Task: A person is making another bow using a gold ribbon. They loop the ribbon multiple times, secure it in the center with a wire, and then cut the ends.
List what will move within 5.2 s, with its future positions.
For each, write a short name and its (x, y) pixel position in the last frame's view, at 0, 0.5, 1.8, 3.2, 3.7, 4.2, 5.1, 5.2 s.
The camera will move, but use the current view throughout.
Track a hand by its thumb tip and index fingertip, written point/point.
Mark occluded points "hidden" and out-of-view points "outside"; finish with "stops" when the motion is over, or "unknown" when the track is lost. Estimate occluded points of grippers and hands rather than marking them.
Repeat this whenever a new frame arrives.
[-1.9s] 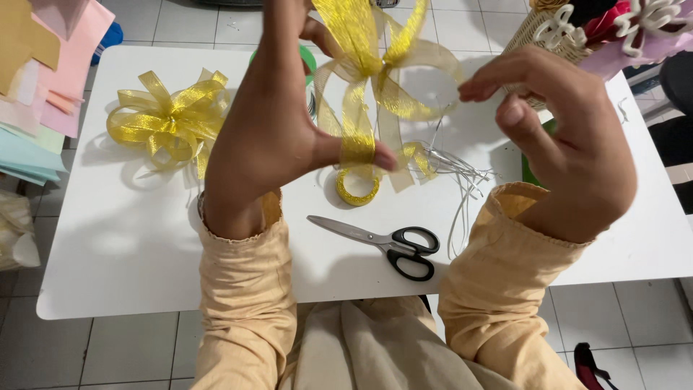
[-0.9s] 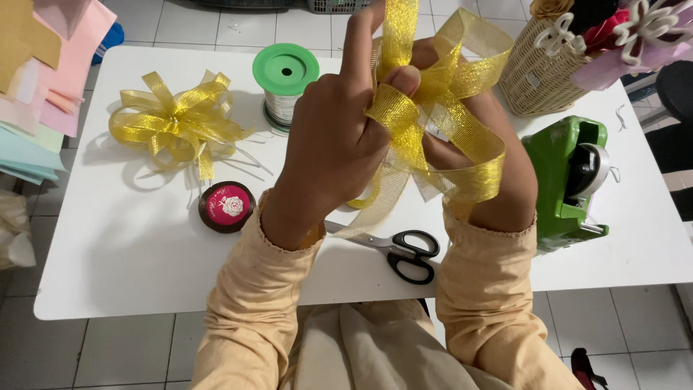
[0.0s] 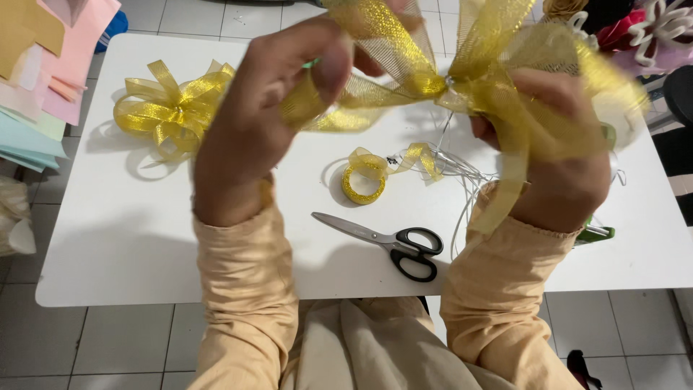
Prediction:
gold ribbon bow: (449, 85) (419, 55) (432, 77) (248, 81) (339, 75) (186, 92) stops
gold ribbon strip from roll: (417, 158) (417, 158) (417, 158) (417, 158) (417, 158) (417, 158) (380, 137) (375, 136)
left hand: (349, 76)/(321, 98) (321, 65)/(284, 99) (422, 86)/(404, 71) (232, 69)/(224, 69) (321, 49)/(327, 42) (420, 136)/(439, 84) (358, 125)/(374, 108) (355, 122)/(370, 109)
right hand: (474, 111)/(494, 93) (470, 69)/(458, 104) (437, 79)/(434, 91) (519, 187)/(510, 159) (612, 232)/(601, 205) (565, 175)/(552, 148) (409, 156)/(411, 115) (384, 163)/(385, 119)

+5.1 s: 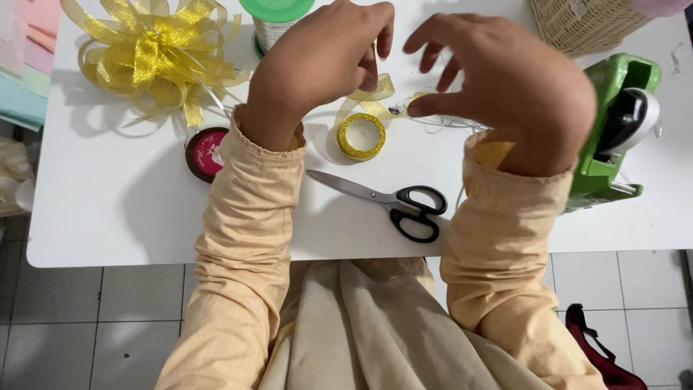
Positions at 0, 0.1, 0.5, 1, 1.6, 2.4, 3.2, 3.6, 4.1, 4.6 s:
gold ribbon strip from roll: (379, 89) (372, 87) (381, 61) (427, 30) hidden hidden hidden hidden hidden hidden
left hand: (357, 79)/(375, 57) (353, 74)/(370, 58) (358, 97)/(335, 43) (392, 26)/(382, 29) (280, 229)/(339, 135) (395, 22)/(393, 12) (372, 48)/(420, 60) (335, 55)/(423, 21) outside outside
right hand: (417, 114)/(419, 63) (388, 123)/(388, 71) (390, 82)/(409, 74) (425, 85)/(442, 71) (447, 50)/(426, 40) outside (446, 18)/(467, 9) outside outside/(465, 8) (447, 96)/(455, 63)

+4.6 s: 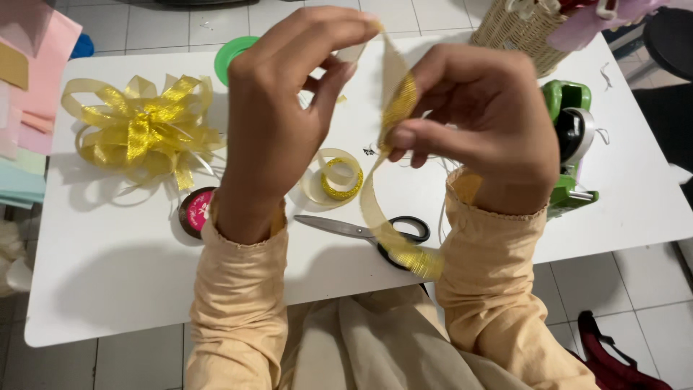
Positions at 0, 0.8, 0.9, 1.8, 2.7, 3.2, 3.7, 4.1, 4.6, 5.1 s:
gold ribbon strip from roll: (398, 106) (401, 27) (393, 29) (382, 49) (457, 16) (429, 31) (397, 43) (423, 41) (393, 50) (394, 61)
left hand: (349, 53)/(375, 36) (399, 60)/outside (363, 40)/outside (387, 64)/outside (446, 175)/(441, 47) (440, 84)/(412, 23) (383, 51)/(374, 24) (402, 63)/(400, 27) (387, 47)/(367, 10) (387, 49)/outside
right hand: (396, 143)/(401, 115) (442, 3)/(474, 35) (455, 1)/(485, 30) (398, 53)/(421, 34) (487, 1)/outside (436, 25)/(460, 2) (397, 38)/(440, 51) (389, 46)/(412, 27) (401, 43)/(441, 32) (396, 50)/(420, 36)

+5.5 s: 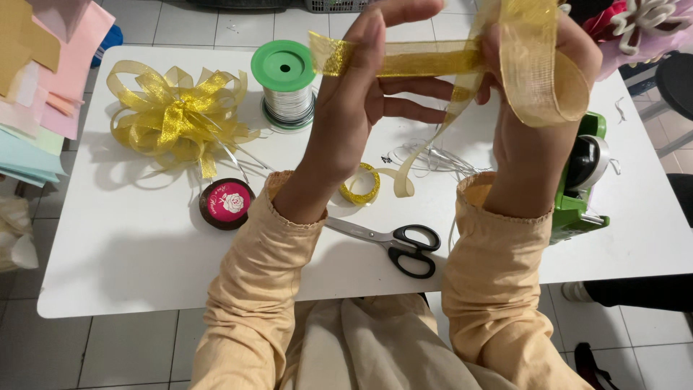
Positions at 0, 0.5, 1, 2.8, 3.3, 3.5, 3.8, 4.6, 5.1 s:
gold ribbon strip from roll: (482, 56) (478, 53) (392, 28) (488, 118) (506, 153) (508, 154) (468, 99) (418, 54) (430, 47)
left hand: (379, 23)/(433, 12) (463, 82)/(440, 32) (383, 22)/(328, 7) (484, 124)/(476, 102) (508, 155)/(498, 145) (507, 161)/(495, 152) (461, 102)/(453, 91) (422, 57)/(391, 2) (417, 47)/(403, 31)
right hand: (490, 32)/(498, 66) (490, 30)/(495, 57) (442, 147)/(455, 102) outside outside unknown

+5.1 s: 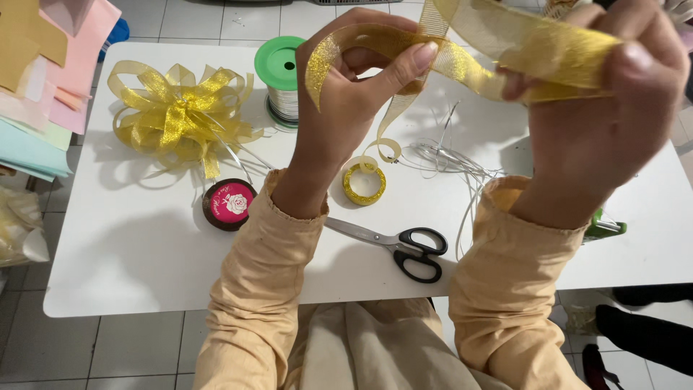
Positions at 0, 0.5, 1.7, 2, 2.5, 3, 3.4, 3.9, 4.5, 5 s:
gold ribbon strip from roll: (444, 52) (436, 48) (417, 46) (427, 56) (433, 70) (454, 75) (455, 74) (445, 69) (405, 53) (399, 56)
left hand: (431, 52)/(416, 36) (417, 53)/(405, 13) (402, 39)/(402, 26) (425, 56)/(419, 49) (428, 72)/(427, 70) (451, 84)/(443, 68) (451, 88)/(446, 65) (450, 82)/(447, 65) (401, 51)/(398, 47) (401, 56)/(395, 57)
right hand: (614, 52)/(595, 76) outside (558, 28)/(512, 39) (611, 15)/outside (596, 27)/outside (468, 34)/(497, 40) (452, 22)/(473, 43) (449, 17)/(466, 42) (410, 52)/(422, 48) (393, 56)/(413, 55)

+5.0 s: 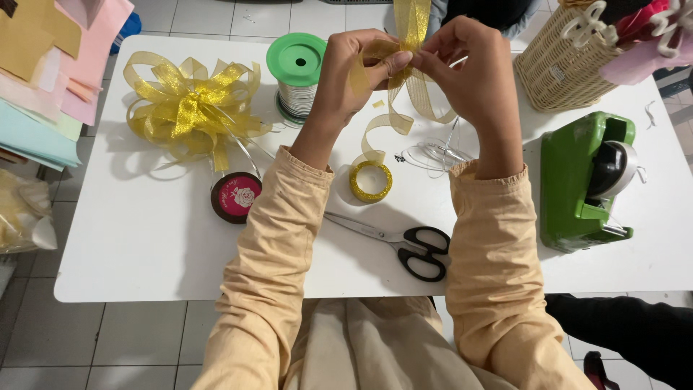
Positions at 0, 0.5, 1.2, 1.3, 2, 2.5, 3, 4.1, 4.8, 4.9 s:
gold ribbon strip from roll: (412, 56) (409, 50) (412, 45) (410, 41) (419, 43) (423, 46) (422, 49) (431, 46) stops
left hand: (413, 56)/(407, 56) (409, 46)/(402, 44) (412, 41)/(407, 36) (411, 40)/(409, 32) (415, 44)/(412, 36) (427, 42)/(419, 39) (424, 46)/(417, 42) (428, 47)/(428, 39) (436, 49)/(431, 44) (435, 47)/(432, 40)
right hand: (405, 56)/(426, 55) (412, 48)/(425, 50) (415, 41)/(424, 43) (410, 56)/(428, 41) (421, 44)/(431, 40) (429, 46)/(436, 35) (426, 56)/(433, 46) (429, 42)/(452, 30) (433, 50)/(461, 35) (435, 51)/(459, 32)

